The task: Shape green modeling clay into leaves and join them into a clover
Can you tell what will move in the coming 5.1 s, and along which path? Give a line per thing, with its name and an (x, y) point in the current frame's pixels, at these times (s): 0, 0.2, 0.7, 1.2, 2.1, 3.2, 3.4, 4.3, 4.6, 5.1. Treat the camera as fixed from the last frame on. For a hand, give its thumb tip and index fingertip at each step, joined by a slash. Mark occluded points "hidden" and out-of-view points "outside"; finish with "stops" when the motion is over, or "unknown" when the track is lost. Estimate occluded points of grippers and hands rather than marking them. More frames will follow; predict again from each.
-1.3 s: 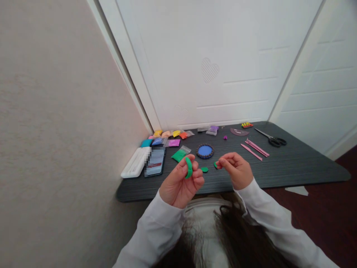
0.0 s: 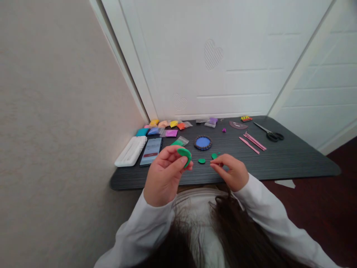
right hand: (213, 166)/(211, 166) (212, 169)/(211, 170) (214, 177)/(212, 168) (211, 182)/(208, 170) (211, 182)/(210, 169) (214, 180)/(211, 170) (214, 180)/(211, 170) (212, 179)/(211, 172) (212, 180)/(211, 172) (215, 178)/(212, 168)

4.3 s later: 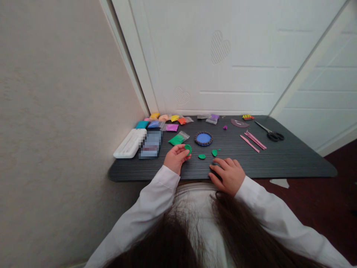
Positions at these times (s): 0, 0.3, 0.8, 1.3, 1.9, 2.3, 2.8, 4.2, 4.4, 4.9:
right hand: (211, 175)/(211, 168) (211, 175)/(211, 168) (214, 174)/(212, 164) (212, 163)/(209, 163) stops

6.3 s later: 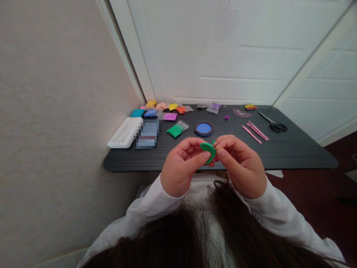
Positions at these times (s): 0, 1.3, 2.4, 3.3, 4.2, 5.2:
green clay leaf pair (clover base): (209, 151) (210, 160) (194, 147) (199, 148) (203, 149) (195, 145)
green clay leaf: hidden hidden (217, 147) (219, 146) (219, 146) (196, 132)
left hand: (212, 155)/(207, 147) (212, 165)/(215, 158) (196, 148)/(193, 141) (202, 151)/(199, 145) (205, 153)/(204, 147) (197, 144)/(191, 139)
right hand: (219, 152)/(217, 154) (219, 163)/(218, 158) (216, 150)/(210, 144) (215, 154)/(210, 145) (214, 151)/(211, 141) (216, 140)/(216, 133)

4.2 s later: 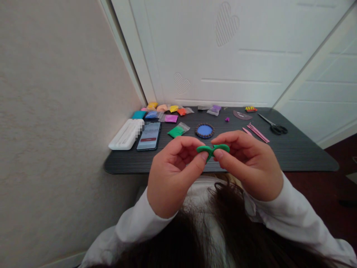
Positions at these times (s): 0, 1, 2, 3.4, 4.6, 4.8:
green clay leaf pair (clover base): (206, 151) (197, 147) (206, 150) (208, 154) stops
green clay leaf: (221, 148) (198, 134) (204, 138) (207, 142) stops
green clay leaf: hidden (220, 139) (219, 139) (221, 146) stops
left hand: (208, 155)/(206, 149) (199, 146)/(193, 141) (207, 151)/(205, 142) (209, 154)/(208, 148) stops
right hand: (217, 153)/(213, 143) (218, 142)/(217, 135) (215, 144)/(218, 138) (212, 149)/(212, 146) stops

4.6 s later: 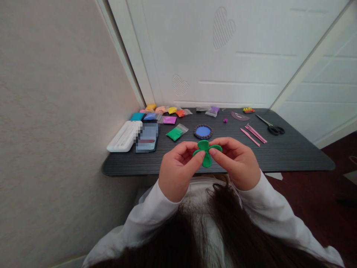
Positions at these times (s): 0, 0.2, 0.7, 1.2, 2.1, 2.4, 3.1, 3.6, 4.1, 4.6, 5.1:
green clay leaf pair (clover base): (204, 157) (204, 157) (205, 158) (204, 157) (205, 157) (195, 143) (205, 151) (205, 151) (205, 151) stops
left hand: (206, 154)/(204, 150) (207, 155)/(204, 151) (207, 155)/(205, 152) (207, 155)/(204, 152) (206, 153)/(203, 150) (200, 146)/(195, 141) (202, 150)/(199, 143) (204, 151)/(198, 147) (205, 151)/(199, 148) (205, 154)/(198, 142) (206, 155)/(197, 137)
right hand: (210, 152)/(209, 147) (210, 151)/(211, 147) (211, 151)/(214, 147) (210, 153)/(211, 150) (210, 150)/(210, 145) (212, 149)/(210, 137) (208, 152)/(205, 149) (207, 151)/(207, 145) (207, 151)/(208, 146) (209, 152)/(212, 145) (210, 151)/(215, 143)

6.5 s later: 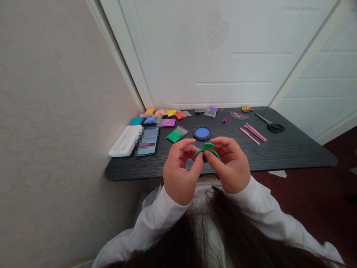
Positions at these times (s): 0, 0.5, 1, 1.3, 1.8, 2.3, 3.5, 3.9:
green clay leaf pair (clover base): (205, 153) (207, 157) (213, 188) (212, 176) (210, 163) (208, 164) (207, 163) (207, 161)
left hand: (203, 155)/(195, 141) (204, 164)/(195, 143) (211, 192)/(203, 182) (206, 180)/(201, 158) (207, 165)/(201, 147) (205, 162)/(197, 147) stops
right hand: (206, 154)/(211, 144) (211, 162)/(219, 150) (218, 189)/(228, 178) (214, 178)/(218, 169) (215, 164)/(212, 159) (213, 163)/(212, 161) (211, 162)/(210, 161) (213, 159)/(213, 159)

